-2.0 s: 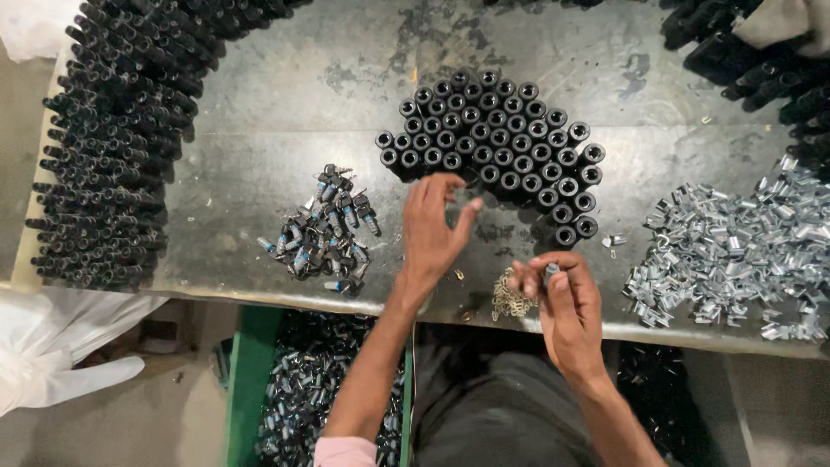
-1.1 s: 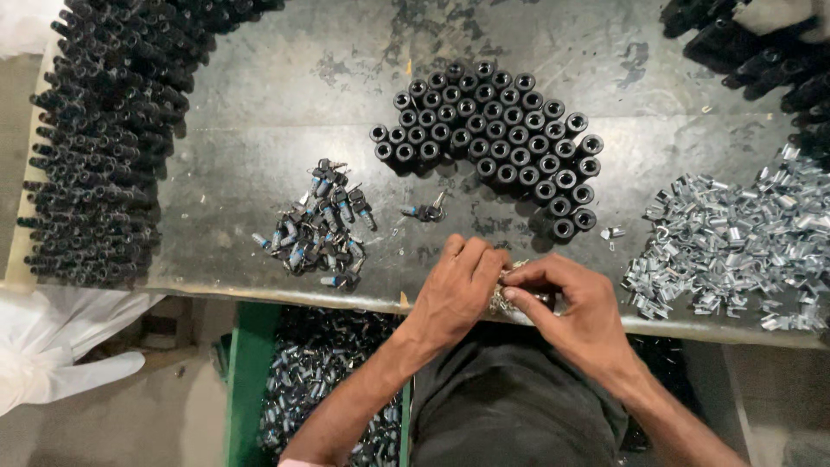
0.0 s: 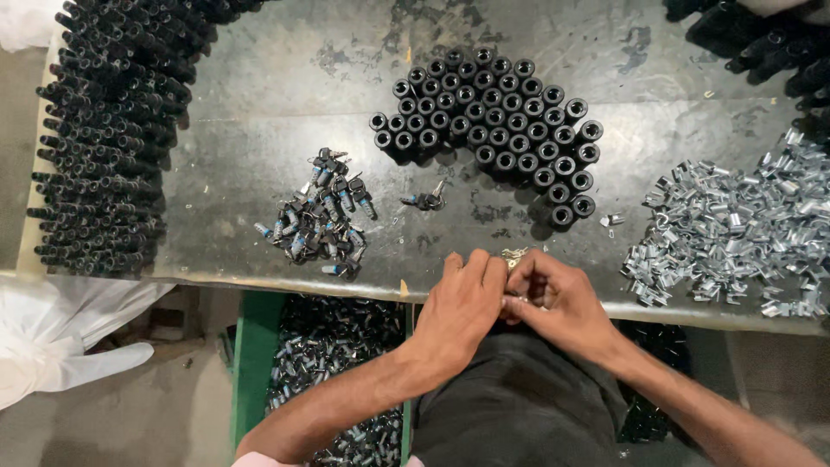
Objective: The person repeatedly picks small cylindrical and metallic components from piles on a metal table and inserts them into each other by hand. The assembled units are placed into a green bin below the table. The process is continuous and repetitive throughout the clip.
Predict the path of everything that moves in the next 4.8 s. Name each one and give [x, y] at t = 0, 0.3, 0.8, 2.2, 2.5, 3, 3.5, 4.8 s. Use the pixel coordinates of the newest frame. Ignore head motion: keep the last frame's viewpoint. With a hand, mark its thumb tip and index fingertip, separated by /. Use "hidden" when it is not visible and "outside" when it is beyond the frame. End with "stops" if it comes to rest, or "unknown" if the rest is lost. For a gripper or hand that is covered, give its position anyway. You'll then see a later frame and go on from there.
black cylindrical lock housing: [485, 156] [485, 156] [485, 156] [485, 156] [485, 156] [485, 211] hidden hidden
lock core with key: [423, 201] [423, 201] [416, 196] [477, 274] [508, 279] [553, 265] [531, 275] hidden
left hand: [492, 299]/[500, 272] [493, 321]/[507, 280] [401, 206]/[397, 183] [463, 266]/[477, 267] [495, 256]/[500, 270] [500, 215]/[489, 189] [500, 273]/[511, 253] [451, 265]/[462, 256]
right hand: [507, 301]/[506, 283] [515, 294]/[502, 290] [584, 370]/[564, 352] [490, 278]/[501, 270] [517, 270]/[502, 262] [544, 257]/[529, 246] [514, 281]/[518, 266] [507, 290]/[507, 281]

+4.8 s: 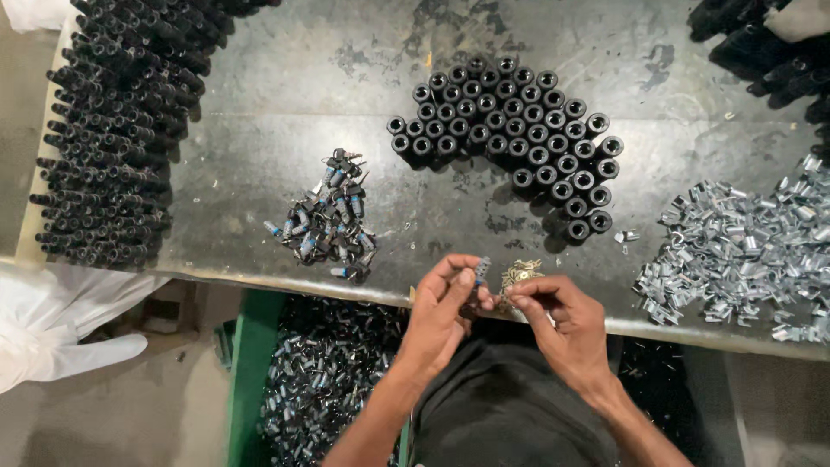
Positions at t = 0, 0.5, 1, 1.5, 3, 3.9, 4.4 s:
lock core with key: [480, 274] [525, 284] [567, 274] hidden hidden hidden hidden
lock core with key: hidden hidden hidden hidden hidden [472, 286] [498, 292]
left hand: [466, 277]/[477, 269] [511, 296]/[517, 289] [529, 206]/[521, 193] [519, 287]/[531, 272] [345, 223]/[338, 228] [463, 290]/[472, 277] [486, 295]/[497, 287]
right hand: [520, 305]/[520, 295] [533, 292]/[533, 275] [576, 272]/[560, 256] [531, 298]/[541, 282] [484, 330]/[479, 291] [507, 292]/[500, 276] [522, 288]/[520, 279]

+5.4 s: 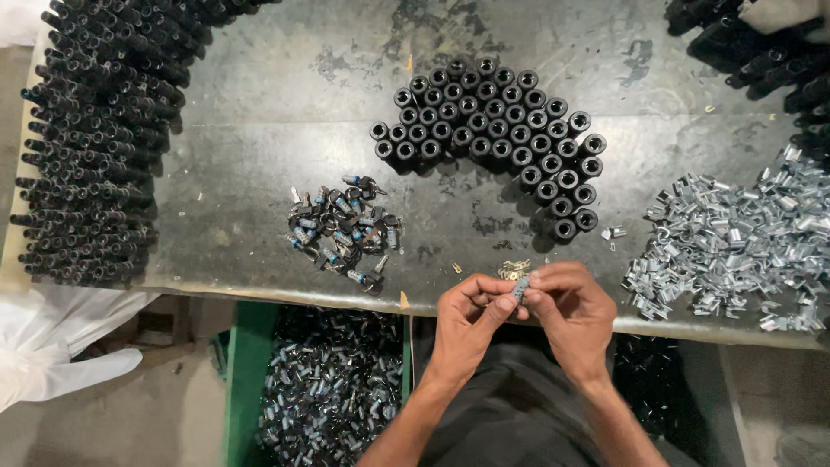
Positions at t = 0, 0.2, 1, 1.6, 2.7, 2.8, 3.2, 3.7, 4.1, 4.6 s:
black cylindrical lock housing: [429, 150] [429, 150] [482, 267] hidden hidden hidden hidden hidden hidden hidden
black cylindrical lock housing: [406, 152] [406, 152] [406, 152] [406, 152] [406, 152] [406, 152] [406, 152] [406, 152] [401, 157] [468, 266]
lock core with key: [520, 289] [532, 292] [511, 273] hidden hidden hidden hidden hidden hidden hidden
lock core with key: hidden hidden hidden hidden hidden [371, 221] [481, 287] [496, 283] [523, 263] [490, 266]
left hand: [512, 301]/[517, 292] [520, 285]/[509, 281] [488, 271]/[483, 243] [483, 287]/[497, 271] [366, 236]/[363, 220] [372, 227]/[374, 214] [467, 289]/[476, 281] [487, 293]/[491, 286] [415, 170]/[398, 159] [471, 275]/[470, 241]
right hand: [528, 293]/[532, 279] [546, 281]/[523, 275] [516, 279]/[514, 260] [510, 296]/[516, 285] [490, 330]/[490, 316] [503, 316]/[502, 303] [499, 290]/[510, 273] [506, 287]/[507, 264] [527, 266]/[507, 261] [499, 274]/[492, 256]

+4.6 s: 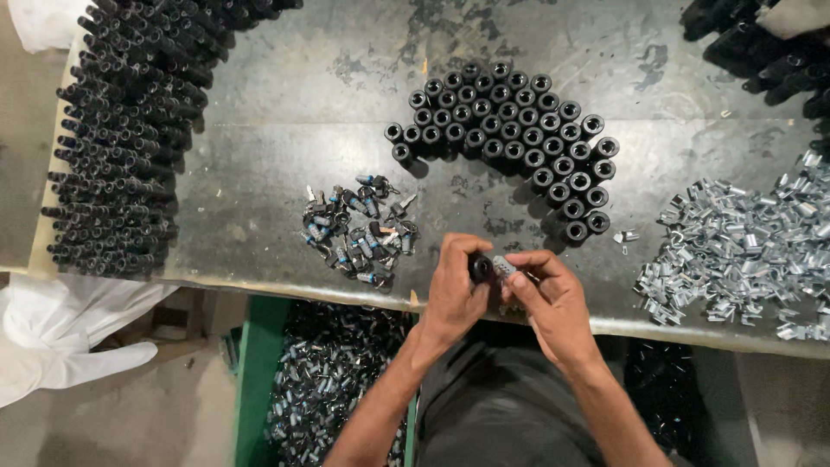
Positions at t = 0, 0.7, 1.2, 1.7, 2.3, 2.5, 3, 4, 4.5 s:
black cylindrical lock housing: [402, 153] [402, 153] [402, 153] [402, 153] [402, 153] [402, 153] [402, 153] [498, 281] [502, 308]
lock core with key: hidden hidden hidden hidden [488, 287] [494, 289] [549, 289] [516, 290] [520, 304]
left hand: [483, 276]/[484, 242] [487, 301]/[502, 277] [460, 244]/[429, 252] [399, 209]/[391, 192] [483, 298]/[485, 282] [491, 300]/[493, 282] [491, 250]/[479, 240] [479, 284]/[503, 258] [490, 311]/[507, 274]
right hand: [512, 276]/[506, 258] [513, 307]/[513, 295] [630, 381]/[619, 349] [492, 328]/[490, 288] [505, 294]/[512, 284] [514, 298]/[520, 287] [566, 285]/[540, 275] [512, 300]/[508, 283] [503, 312]/[506, 290]

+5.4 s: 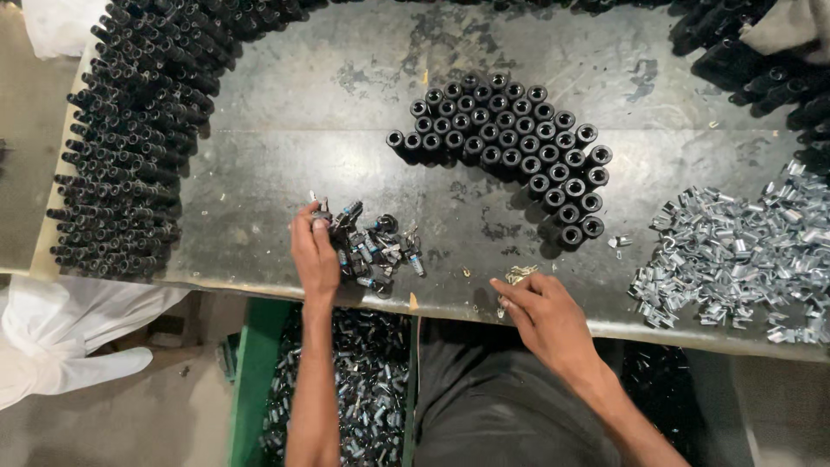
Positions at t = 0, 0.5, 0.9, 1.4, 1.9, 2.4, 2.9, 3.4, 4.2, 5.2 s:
black cylindrical lock housing: [572, 235] [572, 235] [572, 235] [572, 235] [572, 235] [572, 235] [553, 277] hidden hidden hidden
lock core with key: hidden [408, 225] [467, 285] [483, 299] [503, 296] [612, 324] [578, 286] [568, 298] hidden hidden
left hand: [322, 220]/[325, 217] [403, 228]/[408, 217] [461, 286]/[469, 280] [476, 296]/[483, 298] [496, 302]/[496, 301] [554, 288]/[536, 281] [551, 287]/[558, 252] [542, 295]/[547, 281] [433, 266]/[417, 257] [481, 264]/[489, 264]
right hand: [507, 307]/[494, 283] [505, 335]/[501, 315] [509, 311]/[511, 302] [515, 306]/[506, 297] [517, 310]/[521, 300] [622, 333]/[602, 316] [586, 300]/[574, 274] [550, 298]/[562, 288] [530, 364]/[525, 338] [587, 297]/[599, 293]

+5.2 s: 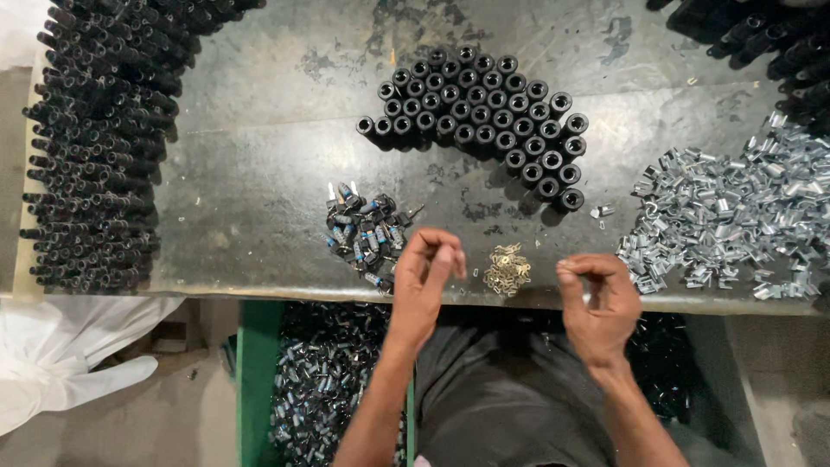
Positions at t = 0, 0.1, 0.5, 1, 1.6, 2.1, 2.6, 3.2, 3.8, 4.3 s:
black cylindrical lock housing: [549, 188] [549, 188] [549, 188] [549, 188] [549, 188] [549, 188] [543, 200] [546, 251] [526, 280] hidden
lock core with key: hidden hidden hidden [536, 352] [514, 310] [530, 309] [604, 277] [582, 247] [538, 293] [552, 302]
left hand: [453, 250]/[463, 248] [483, 326]/[485, 323] [525, 303]/[524, 289] [533, 362]/[532, 344] [501, 303]/[520, 304] [514, 306]/[529, 310] [548, 213]/[547, 200] [547, 242]/[536, 223] [520, 285]/[533, 265] [522, 319]/[535, 276]
right hand: [564, 271]/[575, 266] [592, 278]/[604, 272] [566, 299]/[567, 291] [547, 328]/[550, 316] [529, 315]/[543, 309] [544, 317]/[551, 303] [609, 275]/[594, 268] [586, 250]/[573, 241] [540, 306]/[537, 282] [530, 309]/[537, 294]

